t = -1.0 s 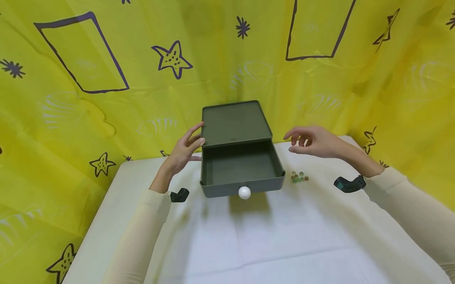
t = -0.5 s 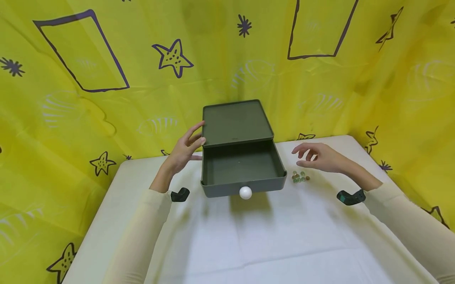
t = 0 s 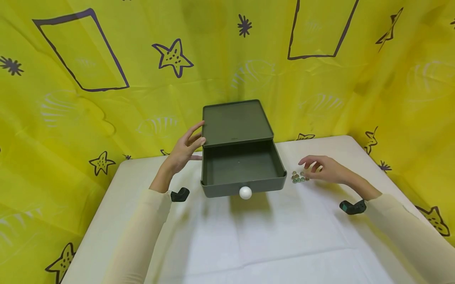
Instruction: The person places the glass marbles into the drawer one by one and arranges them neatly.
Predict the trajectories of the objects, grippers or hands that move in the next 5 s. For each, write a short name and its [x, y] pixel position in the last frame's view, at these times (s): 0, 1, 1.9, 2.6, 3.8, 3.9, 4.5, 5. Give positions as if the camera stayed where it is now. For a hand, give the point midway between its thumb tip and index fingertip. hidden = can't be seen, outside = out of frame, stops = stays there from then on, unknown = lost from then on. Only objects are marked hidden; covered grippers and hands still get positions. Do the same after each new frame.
amber glass marble: [307, 179] [307, 179] [308, 178] [309, 177] [312, 151] [312, 146] [305, 126] [281, 118]
right hand: [306, 172] [311, 179] [311, 179] [313, 179] [317, 153] [318, 149] [310, 129] [287, 119]

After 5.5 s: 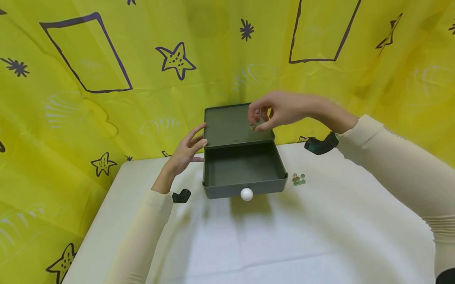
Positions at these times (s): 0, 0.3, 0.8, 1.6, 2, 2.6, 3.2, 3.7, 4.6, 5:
amber glass marble: [252, 128] [238, 136] [221, 150] [220, 178] [220, 178] hidden hidden hidden hidden hidden
right hand: [259, 128] [244, 139] [226, 152] [222, 156] [222, 155] [236, 138] [271, 121] [289, 130] [295, 148] [298, 153]

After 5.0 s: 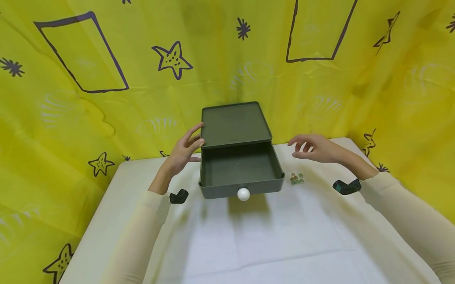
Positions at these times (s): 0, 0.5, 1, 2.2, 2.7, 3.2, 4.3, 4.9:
blue-green glass marble: [301, 175] [301, 175] [301, 175] [301, 175] [301, 175] [302, 173] [312, 133] [310, 113]
right hand: [295, 153] [301, 166] [304, 173] [305, 176] [306, 176] [306, 176] [317, 136] [314, 116]

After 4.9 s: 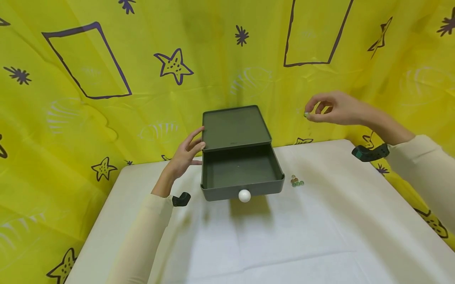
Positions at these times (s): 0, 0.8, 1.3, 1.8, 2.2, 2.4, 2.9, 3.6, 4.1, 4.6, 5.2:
blue-green glass marble: [307, 115] [281, 118] [255, 128] [233, 140] [221, 149] [217, 152] [215, 154] [221, 179] hidden hidden hidden
right hand: [312, 118] [287, 120] [262, 130] [238, 141] [227, 150] [223, 153] [221, 156] [219, 156] [220, 154] [230, 149] [248, 141]

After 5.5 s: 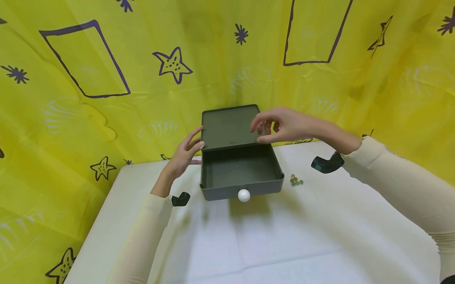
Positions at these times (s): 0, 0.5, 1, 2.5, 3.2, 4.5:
right hand: [259, 138] [276, 138] [287, 144] [299, 176] [303, 181] [305, 184]

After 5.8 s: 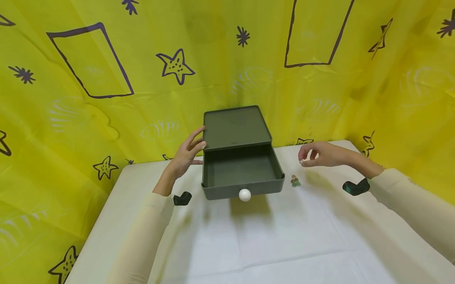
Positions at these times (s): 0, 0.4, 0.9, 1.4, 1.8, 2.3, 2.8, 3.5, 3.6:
green glass marble: [301, 162] [299, 145] [296, 128] [289, 124] [276, 124] [253, 127] [233, 134] [215, 149] [214, 152]
right hand: [305, 165] [304, 148] [300, 132] [294, 127] [281, 128] [259, 130] [237, 137] [220, 151] [219, 154]

